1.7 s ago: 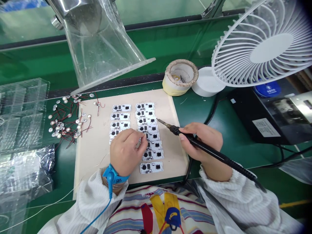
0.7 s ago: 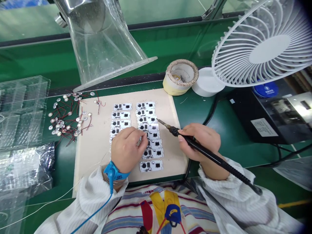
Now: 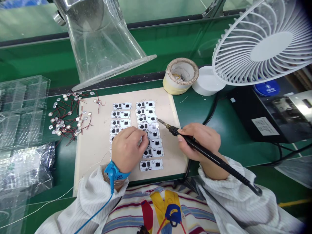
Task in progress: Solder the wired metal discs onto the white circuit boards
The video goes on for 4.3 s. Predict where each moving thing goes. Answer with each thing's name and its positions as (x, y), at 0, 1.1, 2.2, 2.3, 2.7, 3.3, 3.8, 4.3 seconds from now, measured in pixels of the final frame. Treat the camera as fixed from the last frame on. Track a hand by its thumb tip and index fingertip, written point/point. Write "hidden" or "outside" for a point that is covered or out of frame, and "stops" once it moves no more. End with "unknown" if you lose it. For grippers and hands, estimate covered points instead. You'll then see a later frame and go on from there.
black soldering iron: (193, 143) (194, 145) (196, 150) (196, 150) (198, 152) (199, 153) (196, 154) (196, 154)
right hand: (180, 136)/(181, 137) (180, 137)/(181, 138) (182, 141)/(182, 143) (181, 142)/(182, 143) (185, 143)/(185, 145) (186, 144)/(186, 146) (183, 145)/(184, 146) (182, 145)/(184, 147)

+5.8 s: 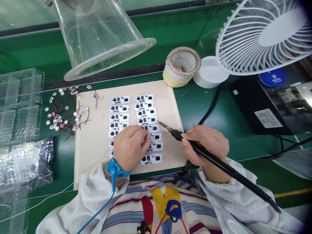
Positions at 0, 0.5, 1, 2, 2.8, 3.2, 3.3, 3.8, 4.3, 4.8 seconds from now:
black soldering iron: (197, 148) (176, 149) (191, 148) (205, 107) (130, 138) (130, 138) (130, 138) (119, 148) stops
thin silver solder wire: (101, 161) (89, 175) (78, 186) (34, 209) (41, 201) (44, 199) stops
left hand: (148, 132)/(147, 136) (151, 151)/(152, 154) (136, 158)/(136, 161) (84, 162)/(86, 162) (86, 161)/(86, 162) (88, 159)/(89, 160) stops
right hand: (183, 140)/(185, 142) (173, 142)/(162, 139) (179, 142)/(175, 142) (183, 100)/(191, 90) (122, 137)/(120, 137) (122, 138)/(120, 137) (122, 138)/(120, 137) (115, 143)/(107, 145) stops

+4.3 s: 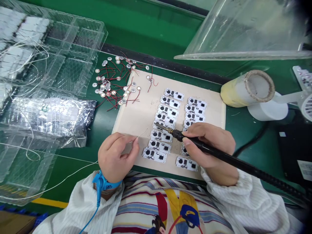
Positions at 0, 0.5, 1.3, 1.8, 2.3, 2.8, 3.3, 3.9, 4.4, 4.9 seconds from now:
black soldering iron: (202, 146) (199, 146) (198, 148) (196, 149) (177, 158) (253, 159) (251, 153) (249, 155) (250, 156) (255, 159)
thin silver solder wire: (91, 164) (91, 164) (92, 164) (93, 164) (90, 175) (113, 171) (124, 163) (124, 161) stops
left hand: (135, 139)/(136, 140) (135, 139)/(137, 140) (136, 138)/(136, 139) (137, 137)/(138, 138) (148, 159)/(150, 160) (163, 153)/(165, 155) (168, 147)/(168, 148) (168, 145)/(167, 147) stops
right hand: (186, 138)/(185, 139) (183, 138)/(182, 137) (183, 140)/(181, 140) (179, 142)/(179, 142) (177, 150)/(165, 148) (225, 147)/(231, 141) (226, 144)/(232, 148) (226, 145)/(232, 150) (225, 146)/(233, 151) (230, 148)/(236, 152)

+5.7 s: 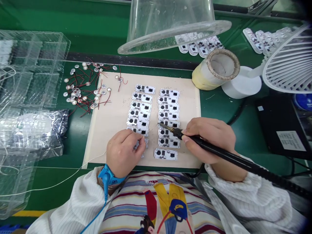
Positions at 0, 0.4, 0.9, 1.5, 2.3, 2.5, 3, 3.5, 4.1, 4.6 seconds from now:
black soldering iron: (201, 144) (193, 154) (165, 153) (158, 145) (151, 149) (149, 150) (149, 153) (151, 152) (151, 157) (195, 144)
thin silver solder wire: (93, 159) (79, 170) (42, 197) (39, 196) (40, 194) (45, 192) (47, 190) (49, 188) (51, 187) (73, 180)
left hand: (142, 136)/(142, 138) (141, 149)/(142, 150) (104, 161)/(103, 164) (97, 162)/(96, 165) (100, 161)/(98, 164) (100, 160)/(98, 164) (102, 158)/(99, 162) (103, 157)/(101, 160) (104, 156)/(102, 158) (124, 148)/(124, 150)
right hand: (185, 135)/(186, 139) (181, 146)/(172, 143) (150, 146)/(144, 143) (145, 139)/(145, 141) (140, 141)/(138, 145) (139, 143)/(138, 146) (140, 146)/(137, 149) (141, 143)/(138, 147) (143, 150)/(140, 152) (180, 139)/(181, 134)

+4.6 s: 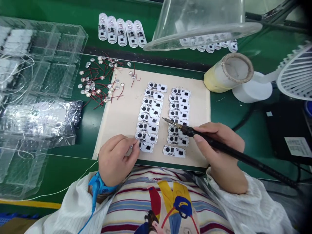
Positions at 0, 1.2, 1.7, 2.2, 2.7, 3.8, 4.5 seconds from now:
black soldering iron: (210, 141) (198, 147) (200, 149) (196, 150) (200, 149) stops
thin silver solder wire: (91, 167) (98, 156) stops
left hand: (137, 141)/(137, 143) (143, 133)/(143, 135) (143, 134)/(144, 135) (144, 133)/(144, 134) (144, 134)/(144, 135) stops
right hand: (193, 136)/(195, 132) (185, 142)/(187, 140) (186, 143)/(189, 141) (184, 144)/(187, 144) (186, 143)/(189, 142) stops

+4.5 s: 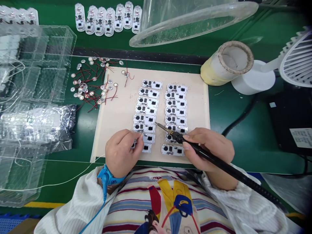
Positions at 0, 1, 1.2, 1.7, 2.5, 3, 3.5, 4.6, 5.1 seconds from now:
black soldering iron: (197, 150) (176, 153) (194, 155) (249, 150) (243, 152) (248, 151) (243, 154) (245, 155) (245, 155)
thin silver solder wire: (95, 162) (94, 170) (97, 171) (125, 152) (129, 148) stops
left hand: (141, 135)/(141, 138) (149, 155)/(153, 154) (149, 158)/(154, 157) (171, 136)/(171, 137) (172, 132)/(171, 135) (172, 133)/(172, 135) stops
right hand: (184, 142)/(185, 143) (173, 145)/(164, 145) (188, 145)/(182, 146) (227, 140)/(234, 140) (224, 140)/(230, 142) (229, 140)/(236, 143) (225, 142)/(230, 145) (228, 144)/(232, 147) (228, 145)/(232, 148)

